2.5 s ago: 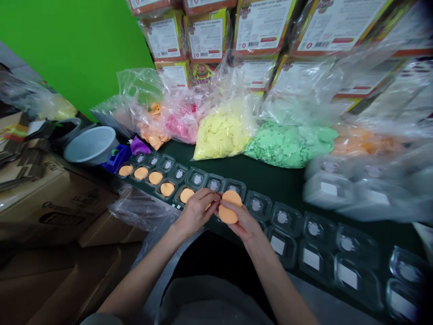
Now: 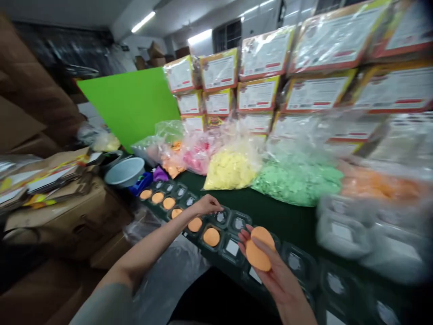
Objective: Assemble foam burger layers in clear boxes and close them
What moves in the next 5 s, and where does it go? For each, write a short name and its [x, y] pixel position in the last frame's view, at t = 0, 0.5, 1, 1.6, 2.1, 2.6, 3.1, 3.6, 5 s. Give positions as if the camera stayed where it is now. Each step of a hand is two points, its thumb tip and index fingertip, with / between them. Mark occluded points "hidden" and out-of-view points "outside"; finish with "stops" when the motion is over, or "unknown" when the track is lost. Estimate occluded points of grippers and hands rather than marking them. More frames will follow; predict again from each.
orange foam disc: [258, 255] [241, 246] [237, 244] [239, 246] [240, 245] [270, 261] [271, 258] [263, 254] hidden
orange foam disc: [262, 237] [247, 230] [243, 228] [244, 229] [244, 228] [274, 242] [273, 241] [266, 238] hidden
left hand: [227, 209]/[221, 208] [192, 187]/[196, 185] [199, 196]/[205, 190] [207, 194]/[208, 194] [204, 188]/[209, 193] [229, 195]/[235, 197] [231, 198]/[235, 194] [226, 194]/[230, 193] [128, 153]/[130, 152]
right hand: [254, 238]/[250, 228] [236, 227]/[236, 221] [232, 228]/[233, 221] [235, 230]/[234, 223] [241, 225]/[237, 221] [271, 240]/[262, 233] [275, 237]/[263, 230] [264, 234]/[254, 227] unknown

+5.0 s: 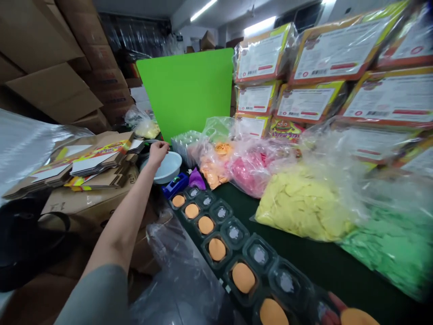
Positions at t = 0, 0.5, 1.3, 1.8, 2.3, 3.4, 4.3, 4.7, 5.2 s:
left hand: [170, 146]/[171, 146] [164, 152]/[163, 153] [315, 301]/[319, 283] outside outside unknown

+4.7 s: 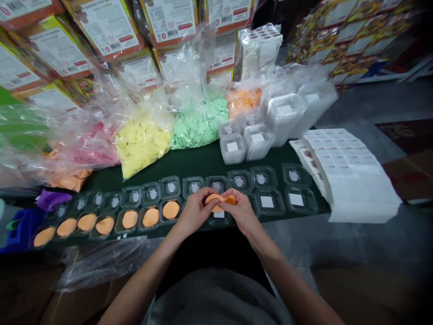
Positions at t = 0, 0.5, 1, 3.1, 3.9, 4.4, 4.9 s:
orange foam disc: [214, 201] [219, 216] [220, 210] hidden hidden hidden hidden
orange foam disc: [230, 200] [246, 202] [241, 202] hidden hidden hidden hidden
bunch of orange foam discs: hidden hidden hidden hidden hidden [48, 148] [27, 148]
left hand: [218, 199]/[219, 197] [220, 209]/[224, 211] [218, 206]/[221, 199] [53, 147]/[47, 146] unknown
right hand: [216, 201]/[223, 199] [242, 196]/[243, 190] [243, 193]/[240, 189] unknown

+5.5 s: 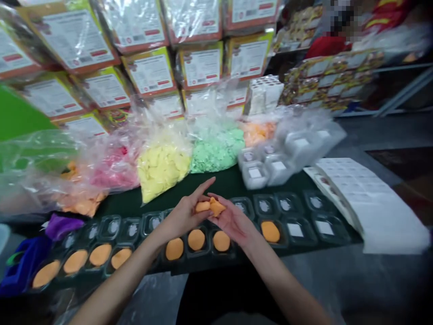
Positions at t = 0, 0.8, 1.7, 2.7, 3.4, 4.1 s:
orange foam disc: [203, 207] [298, 219] [309, 229] hidden hidden hidden
orange foam disc: hidden [375, 245] [364, 242] [365, 230] [340, 230] hidden
bunch of orange foam discs: [216, 208] [380, 252] [368, 249] [373, 237] [421, 263] [330, 220]
left hand: [211, 212]/[212, 178] [311, 225]/[307, 214] [309, 225]/[315, 223] [375, 222]/[361, 221] [341, 222]/[348, 224] [340, 230]/[337, 221]
right hand: [218, 198]/[211, 195] [401, 244]/[376, 234] [382, 241]/[367, 234] [366, 238]/[364, 222] [411, 254]/[404, 242] [353, 210]/[325, 204]

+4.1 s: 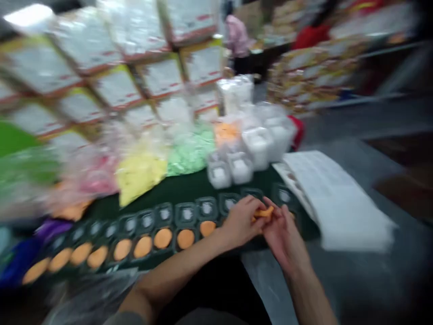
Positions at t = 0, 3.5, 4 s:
left hand: [271, 221]/[270, 213] [114, 153]/[113, 144] [135, 166]/[137, 167]

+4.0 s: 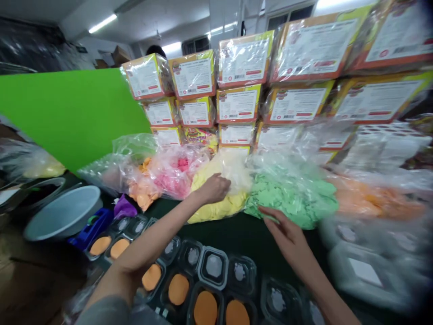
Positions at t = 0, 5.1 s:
bag of pink foam pieces: [176, 172] [223, 180]
right hand: [263, 218]/[256, 209] [225, 180]/[227, 176]

